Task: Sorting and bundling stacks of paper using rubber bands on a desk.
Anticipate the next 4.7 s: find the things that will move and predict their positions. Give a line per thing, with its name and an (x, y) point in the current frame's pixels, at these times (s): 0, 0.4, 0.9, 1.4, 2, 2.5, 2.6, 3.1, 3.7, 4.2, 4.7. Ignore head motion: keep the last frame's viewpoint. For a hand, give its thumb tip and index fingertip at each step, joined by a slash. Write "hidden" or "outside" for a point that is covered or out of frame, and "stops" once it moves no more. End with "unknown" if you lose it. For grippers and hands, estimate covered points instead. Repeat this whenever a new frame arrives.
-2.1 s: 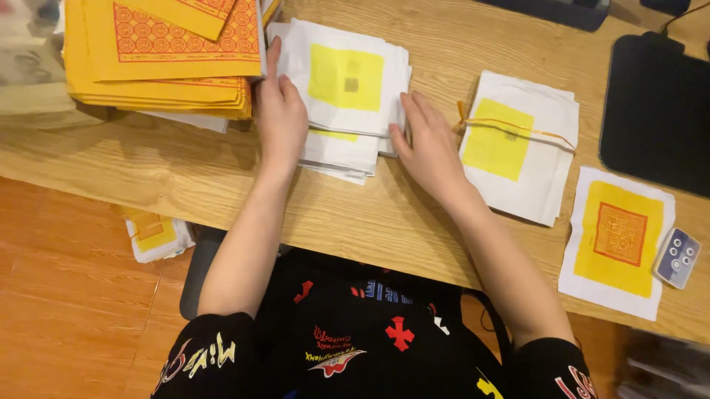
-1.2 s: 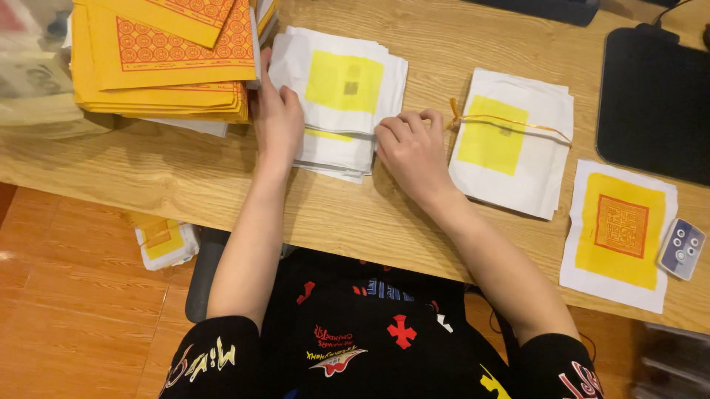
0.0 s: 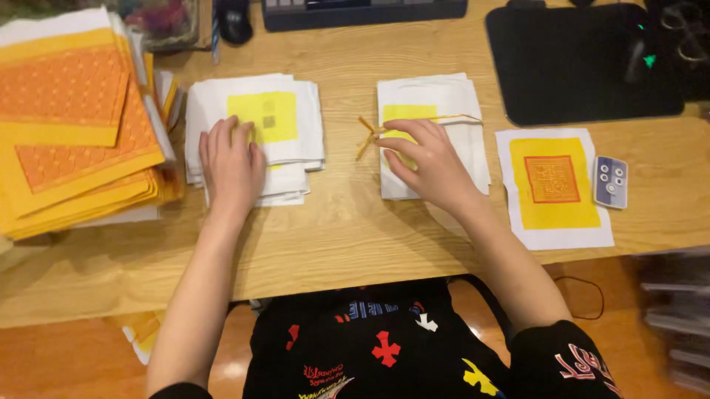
orange ribbon loop: (435, 119) (435, 119) (421, 129) (418, 129) (421, 135) (412, 136) (412, 137) (423, 140) (440, 146) hidden hidden
stack of white paper with yellow squares: (433, 133) (433, 133) (426, 146) (427, 149) (427, 150) (430, 158) (430, 160) (349, 184) stops
thin sheaf of white paper with yellow squares: hidden hidden hidden hidden hidden hidden hidden (426, 157) (402, 152) (407, 171) (408, 184)
left hand: (253, 147)/(252, 127) (377, 190)/(386, 166) (391, 167)/(387, 156) (383, 172)/(366, 136) (414, 203)/(415, 172) (407, 174)/(403, 164) (405, 173)/(403, 163) (387, 161)/(401, 153) (386, 150)/(393, 105) (421, 191)/(407, 125) (403, 201)/(410, 141)
right hand: (386, 153)/(379, 146) (475, 157)/(473, 143) (476, 165)/(476, 144) (483, 153)/(474, 132) (485, 134)/(476, 116) (477, 135)/(464, 107) (481, 142)/(470, 108) (455, 170)/(444, 165) (460, 125)/(465, 105) (422, 156)/(419, 138) (440, 182)/(430, 151)

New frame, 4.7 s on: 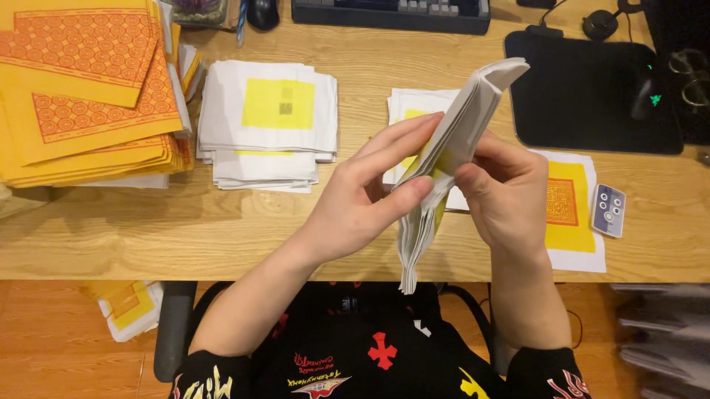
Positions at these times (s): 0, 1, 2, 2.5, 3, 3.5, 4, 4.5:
thin sheaf of white paper with yellow squares: (433, 166) (426, 167) (268, 114) (266, 114) (245, 137) (245, 137) (248, 157) (264, 156)
thin sheaf of white paper with yellow squares: (455, 166) (449, 166) (469, 140) (429, 104) (285, 86) (272, 87) (266, 97) (262, 99)
left hand: (426, 182)/(440, 125) (417, 180)/(427, 124) (222, 91)/(228, 58) (222, 89)/(214, 53) (203, 77)/(220, 73) (211, 105)/(184, 75) (289, 186)/(274, 185) (262, 178)/(253, 176)
right hand: (461, 172)/(452, 142) (447, 152)/(444, 147) (520, 114)/(518, 106) (473, 71)/(470, 66) (277, 113)/(242, 87) (291, 127)/(273, 110) (288, 136)/(264, 123) (306, 116)/(322, 96)

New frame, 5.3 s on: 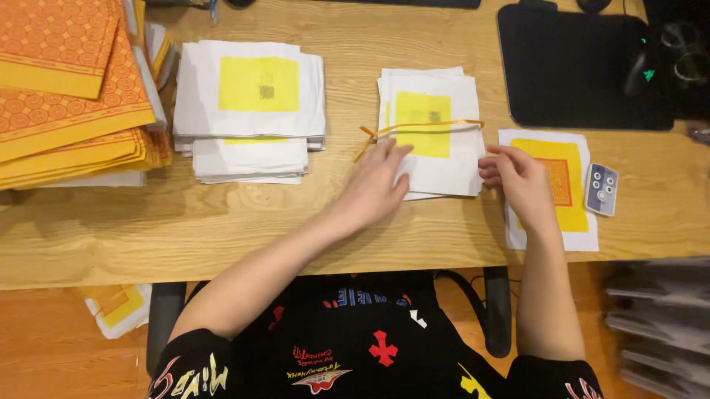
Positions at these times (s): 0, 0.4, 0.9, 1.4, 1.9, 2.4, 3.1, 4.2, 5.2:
orange ribbon loop: (419, 124) (427, 124) (435, 122) (434, 122) (432, 125) (435, 121) (359, 120) stops
thin sheaf of white paper with yellow squares: hidden hidden (434, 138) (433, 137) (432, 138) (429, 137) (417, 183) (402, 167) (397, 169)
left hand: (405, 182)/(412, 149) (386, 135)/(376, 130) (393, 132)/(385, 120) (396, 134)/(396, 119) (394, 134)/(387, 120) (392, 126)/(395, 121) (394, 183)/(392, 126) (412, 214)/(390, 129) (403, 207)/(390, 130)
right hand: (501, 157)/(489, 147) (486, 162)/(479, 155) (431, 189)/(441, 151) (411, 199)/(420, 153) (411, 202)/(415, 160) (441, 166)/(441, 161) (463, 189)/(445, 208) (413, 184)/(410, 133) (401, 181)/(416, 145)

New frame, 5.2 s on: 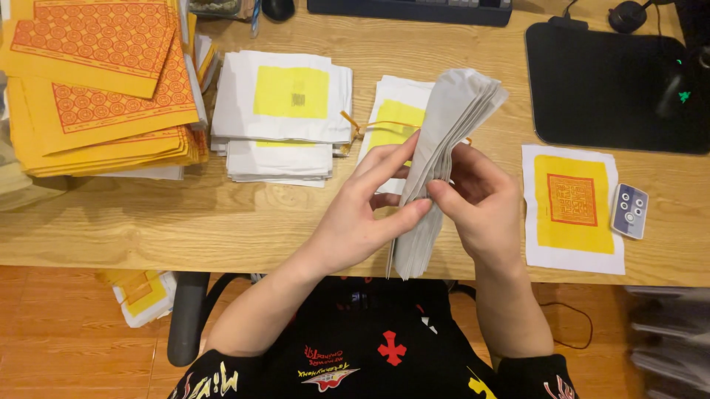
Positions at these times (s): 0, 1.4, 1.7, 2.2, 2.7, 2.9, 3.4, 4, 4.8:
orange ribbon loop: (386, 124) (386, 124) (386, 124) (386, 124) (386, 124) (386, 124) (386, 124) (413, 123) (415, 126)
stack of white paper with yellow squares: (396, 124) (396, 124) (396, 124) (396, 124) (396, 124) (396, 124) (396, 124) (415, 126) (423, 134)
thin sheaf of white paper with yellow squares: (422, 172) (410, 164) (385, 149) (284, 100) (286, 105) (283, 106) (285, 153) stops
thin sheaf of white paper with yellow squares: (439, 168) (427, 164) (416, 149) (458, 127) (457, 92) (364, 19) (276, 89) stops
left hand: (426, 207)/(417, 134) (411, 188)/(408, 130) (370, 144)/(388, 102) (239, 78)/(244, 90) (249, 85)/(226, 61) (264, 128)/(252, 102) (275, 158)/(265, 136) (397, 199)/(404, 172) (415, 190)/(418, 180)
right hand: (425, 184)/(441, 151) (420, 174)/(429, 152) (414, 159)/(420, 140) (477, 119)/(474, 104) (474, 75)/(467, 53) (351, 53)/(333, 24) (266, 131)/(247, 118) (478, 130)/(484, 127) (482, 161)/(475, 147)

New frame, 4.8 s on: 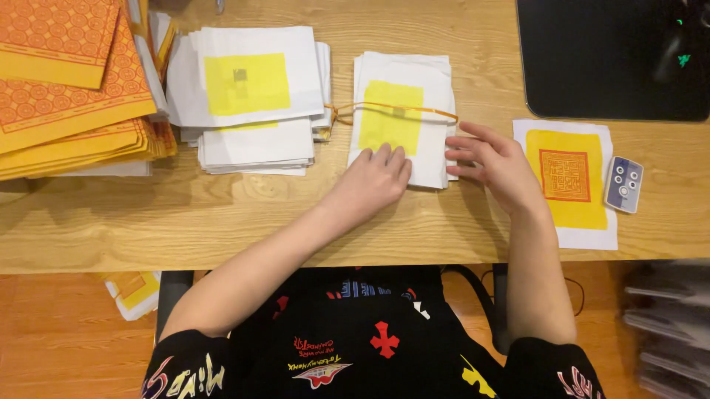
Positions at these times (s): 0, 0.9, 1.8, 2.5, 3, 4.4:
thin sheaf of white paper with yellow squares: hidden (408, 119) (382, 121) (398, 126) (385, 193) (385, 197)
thin sheaf of white paper with yellow squares: hidden hidden hidden (414, 125) (403, 188) (398, 186)
left hand: (400, 176)/(403, 166) (400, 152)/(397, 153) (356, 145)/(358, 147) (393, 199)/(396, 138) (387, 217)/(380, 175) (393, 223)/(390, 172)
right hand: (468, 144)/(461, 128) (432, 161)/(433, 137) (410, 178)/(414, 152) (396, 172)/(397, 143) (404, 189)/(409, 171) (401, 189)/(402, 179)

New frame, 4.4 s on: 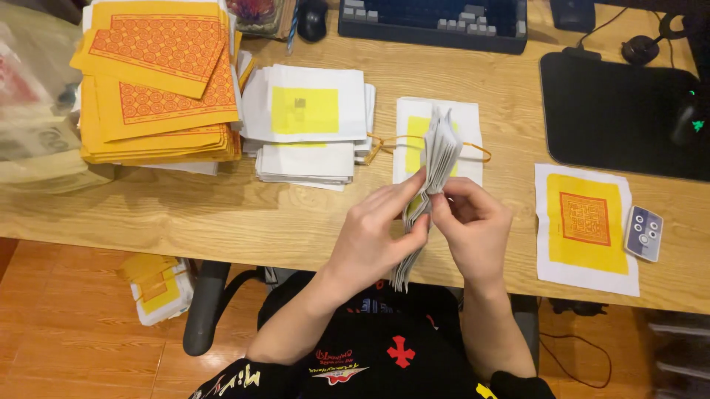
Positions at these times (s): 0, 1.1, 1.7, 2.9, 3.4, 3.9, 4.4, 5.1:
orange ribbon loop: (410, 141) (410, 141) (410, 141) (428, 136) (402, 146) (375, 156) (464, 176) (285, 265)
stack of white paper with yellow squares: (437, 144) (437, 144) (437, 144) (440, 143) (408, 156) (411, 149) (469, 129) (552, 144)
thin sheaf of white paper with yellow squares: (422, 194) (316, 118) (310, 151) stops
thin sheaf of white paper with yellow squares: (434, 186) (474, 106) (316, 92) (321, 97) stops
left hand: (427, 217)/(430, 169) (259, 100)/(258, 76) (308, 149)/(291, 129) (422, 202)/(415, 191) (428, 192)/(425, 172) (429, 187)/(416, 176) (438, 191)/(434, 186) (237, 273)/(245, 286)
right hand: (433, 196)/(435, 187) (519, 79)/(516, 74) (315, 136)/(303, 122) (467, 132)/(473, 128) (440, 186)/(439, 163) (436, 176)/(439, 145) (502, 120)/(503, 108) (449, 118)/(445, 103)

